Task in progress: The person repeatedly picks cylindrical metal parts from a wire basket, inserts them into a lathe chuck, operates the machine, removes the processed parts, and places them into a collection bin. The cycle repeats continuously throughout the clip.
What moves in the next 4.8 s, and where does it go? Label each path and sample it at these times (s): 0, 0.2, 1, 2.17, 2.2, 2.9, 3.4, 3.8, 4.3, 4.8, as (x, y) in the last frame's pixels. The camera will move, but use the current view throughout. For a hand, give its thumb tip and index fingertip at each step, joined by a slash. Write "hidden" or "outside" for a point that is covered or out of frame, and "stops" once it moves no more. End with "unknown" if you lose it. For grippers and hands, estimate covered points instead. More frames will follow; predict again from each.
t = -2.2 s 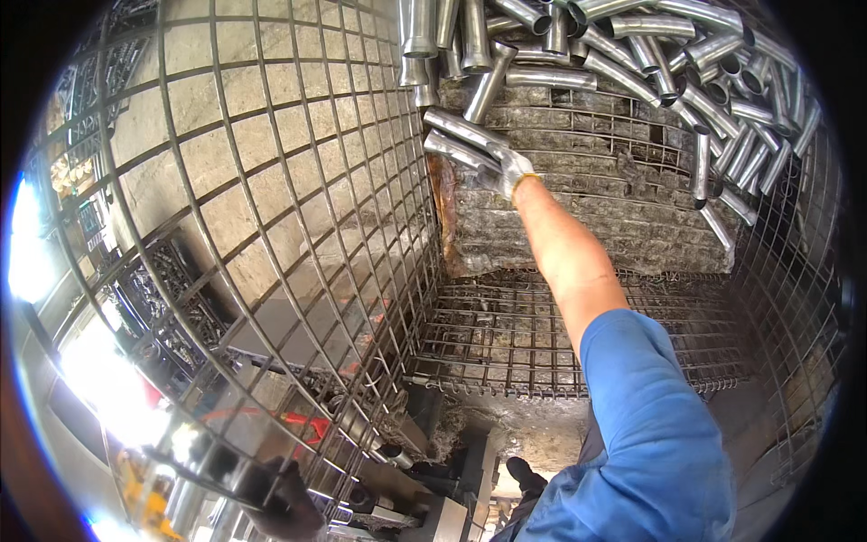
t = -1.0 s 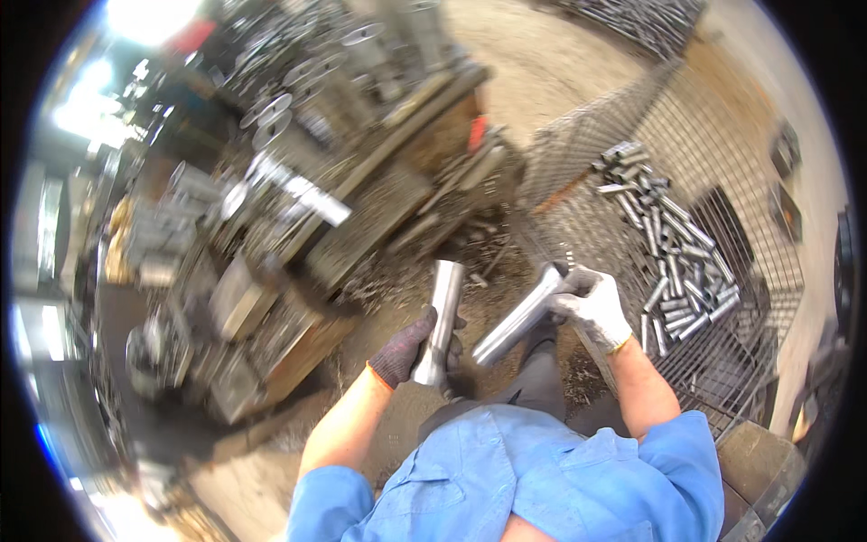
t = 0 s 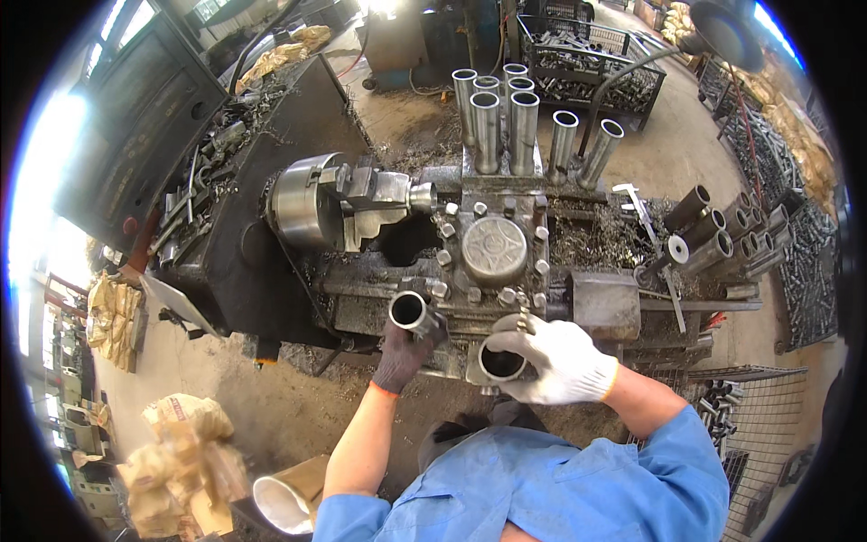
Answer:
flared steel tube: (501, 363) (490, 362) (490, 362) (490, 362) (490, 362) (490, 362) (490, 362) (490, 362) (423, 395) (342, 385)
flared steel tube: (413, 196) (413, 196) (413, 196) (437, 197) (437, 196) (331, 273) (408, 356) (498, 416) (502, 353) (484, 363)
steel half-sleeve clamp: hidden hidden hidden hidden hidden hidden (386, 359) (384, 392) (398, 404) (349, 391)
left hand: (442, 337)/(432, 313) (388, 316)/(363, 267) (341, 206)/(311, 172) (337, 207)/(310, 175) (337, 206)/(309, 175) (353, 289)/(326, 212) (375, 333)/(389, 325) (370, 356)/(402, 352) (423, 388)/(437, 393) (343, 350)/(373, 357)
right hand: (503, 386)/(491, 343) (544, 338)/(526, 289) (398, 96)/(406, 81) (445, 222)/(458, 216) (447, 222)/(463, 214) (403, 345)/(428, 251) (427, 405)/(446, 405) (485, 434)/(493, 376) (492, 376)/(498, 349) (486, 372)/(514, 351)

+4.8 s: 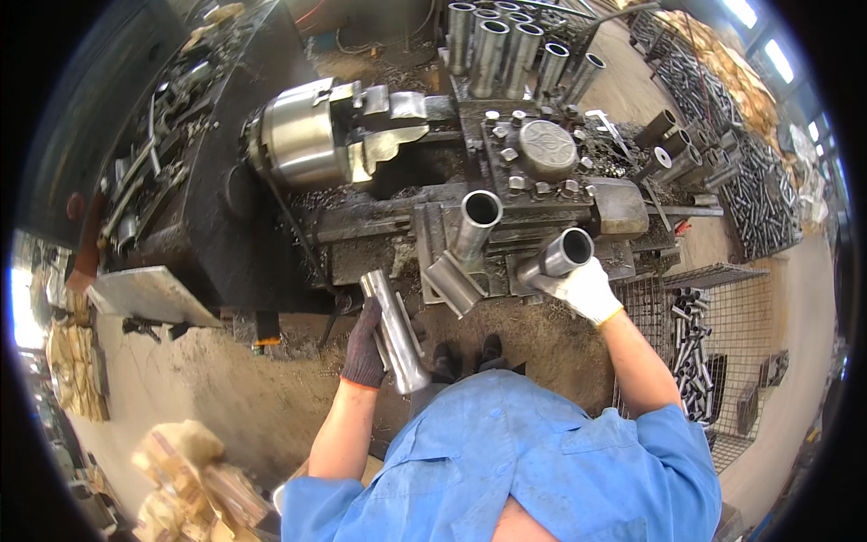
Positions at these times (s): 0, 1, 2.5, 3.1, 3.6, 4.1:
flared steel tube: (394, 332) (348, 226) (439, 126) (421, 116) stops
steel half-sleeve clamp: (381, 346) (335, 255) hidden hidden hidden hidden
steel half-sleeve clamp: (454, 285) (344, 219) hidden hidden hidden hidden
left hand: (365, 299)/(398, 300) (275, 234)/(327, 185) (310, 333)/(317, 329) (255, 367)/(270, 366) (174, 297)/(142, 293) (129, 164)/(100, 149)
right hand: (532, 281)/(548, 257) (373, 284)/(380, 207) (465, 149)/(452, 122) (432, 138)/(416, 111) (626, 171)/(627, 152) (625, 274)/(626, 255)

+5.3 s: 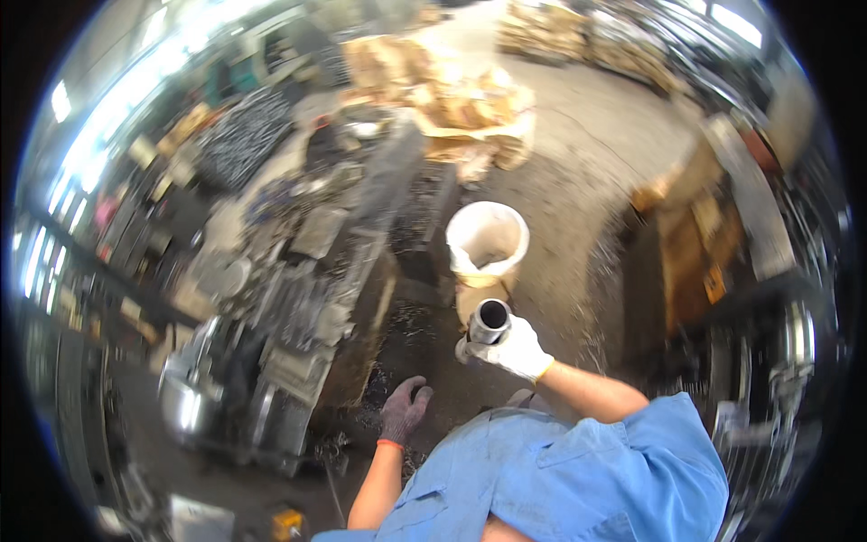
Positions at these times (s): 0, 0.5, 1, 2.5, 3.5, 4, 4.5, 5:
flared steel tube: (486, 327) (315, 301) (305, 305) stops
flared steel tube: hidden (207, 330) (207, 330) (207, 330) (206, 330) (177, 302) (292, 377) (450, 246)
steel half-sleeve clamp: hidden hidden hidden hidden hidden (211, 287) (322, 382) (303, 416)
steel half-sleeve clamp: hidden hidden hidden hidden hidden (205, 278) (317, 368) (300, 365)
left hand: (425, 392)/(419, 384) (326, 538)/outside (307, 517)/(307, 521) (196, 394)/(168, 394) (201, 391)/(171, 390) (198, 363)/(168, 373) (292, 373)/(292, 370) (275, 408)/(292, 394)
right hand: (472, 345)/(477, 325) (322, 326)/(314, 304) (259, 253)/(256, 255) (230, 254)/(238, 246) (241, 329)/(243, 324) (224, 288)/(211, 265) (350, 388)/(356, 377) (484, 262)/(491, 258)

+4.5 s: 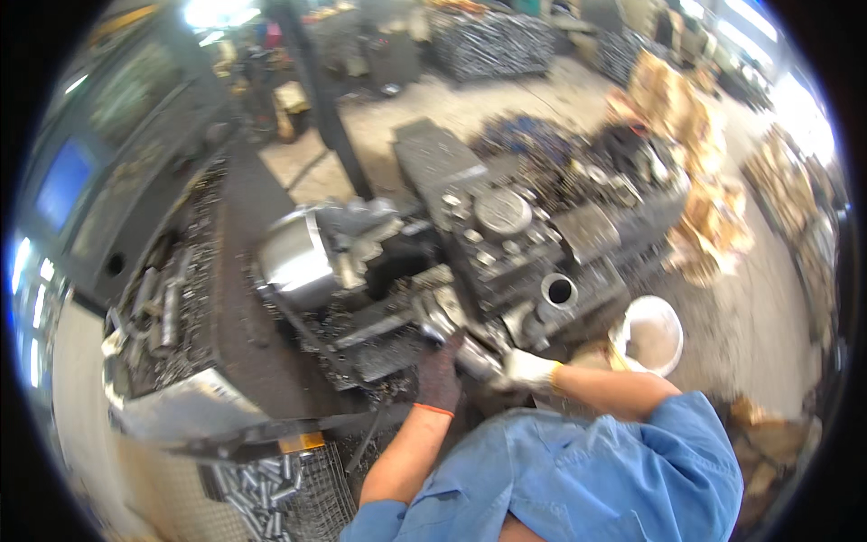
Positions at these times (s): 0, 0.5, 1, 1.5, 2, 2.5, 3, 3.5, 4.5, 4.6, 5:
flared steel tube: (550, 305) (550, 305) (529, 344) (410, 353) (391, 197) (399, 218) (396, 208) (401, 214) hidden hidden hidden
flared steel tube: (461, 346) (648, 339) hidden hidden hidden hidden hidden hidden hidden hidden hidden
steel half-sleeve clamp: (471, 362) (427, 377) (457, 390) (405, 368) (420, 208) hidden hidden hidden hidden hidden hidden
steel half-sleeve clamp: (481, 348) (465, 329) (465, 329) (442, 335) (415, 184) hidden hidden hidden hidden hidden hidden
left hand: (455, 333)/(448, 321) (406, 347)/(433, 347) (438, 355)/(460, 358) (384, 331)/(404, 323) (412, 286)/(411, 273) (316, 460)/(327, 452) (304, 462)/(314, 459) (245, 304)/(206, 286) outside outside (681, 516)/(681, 512)
right hand: (489, 388)/(496, 376) (649, 370)/(653, 370) (510, 359)/(501, 334) (450, 345)/(457, 322) (446, 206)/(416, 165) (425, 234)/(416, 216) (412, 217)/(390, 192) (521, 319)/(505, 307) (459, 458)/(450, 455) (456, 501)/(445, 499) outside

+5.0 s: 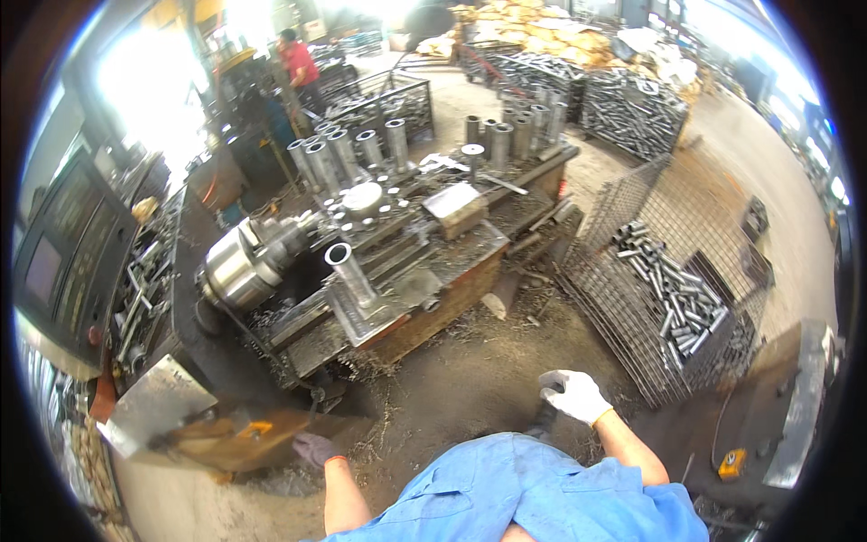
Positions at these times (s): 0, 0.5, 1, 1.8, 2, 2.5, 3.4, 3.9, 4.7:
flared steel tube: (298, 228) (298, 228) (298, 228) (298, 228) (298, 228) (298, 228) (306, 221) (312, 221) (294, 168)
left hand: (301, 428)/(299, 427) (258, 440)/(268, 435) (328, 284)/(319, 281) (264, 276)/(231, 249) (258, 274)/(231, 242) (358, 301)/(323, 271) (374, 299)/(355, 289) (257, 267)/(222, 259) (278, 269)/(247, 260)
right hand: (544, 396)/(543, 382) (486, 298)/(478, 288) (323, 211)/(318, 189) (294, 177)/(288, 168) (335, 188)/(325, 188) (418, 176)/(420, 174) (319, 221)/(317, 221) (327, 240)/(334, 236) (337, 219)/(325, 197)

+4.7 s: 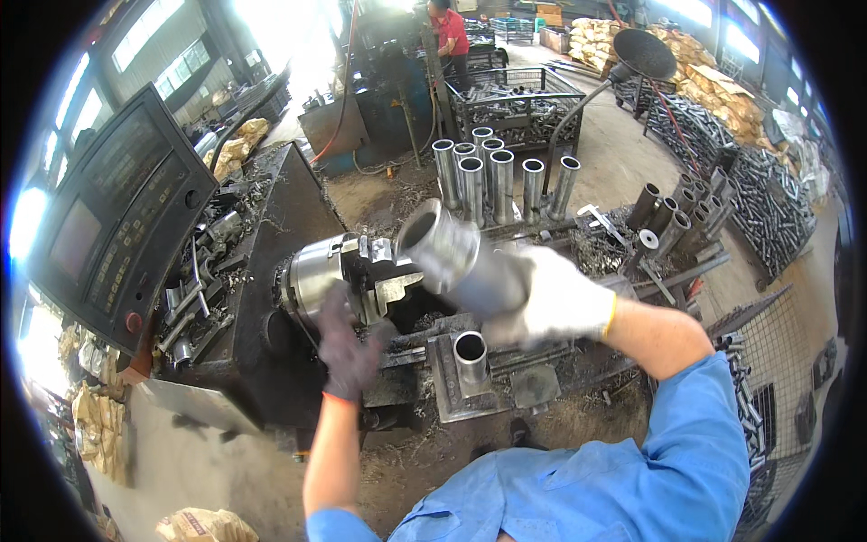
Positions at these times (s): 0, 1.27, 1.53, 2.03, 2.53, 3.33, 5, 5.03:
flared steel tube: (471, 362) (458, 347) (419, 374) (411, 395) (410, 290) (444, 261) (429, 256) (429, 256)
flared steel tube: (461, 260) (544, 376) stops
steel half-sleeve clamp: hidden (463, 407) (410, 390) (405, 403) (433, 312) hidden hidden hidden
steel half-sleeve clamp: hidden (474, 373) (457, 411) (430, 384) (433, 280) hidden hidden hidden
left hand: (384, 321)/(346, 290) (481, 357)/(446, 325) (379, 360)/(401, 345) (366, 375)/(399, 357) (472, 363)/(479, 361) (317, 460)/(321, 468) (184, 298)/(160, 282) (199, 311)/(176, 292)
right hand: (493, 337)/(480, 276) (558, 411)/(565, 398) (473, 436)/(479, 420) (438, 407)/(450, 383) (464, 316)/(433, 253) (471, 279)/(456, 254) (617, 361)/(616, 344) (614, 365)/(613, 349)

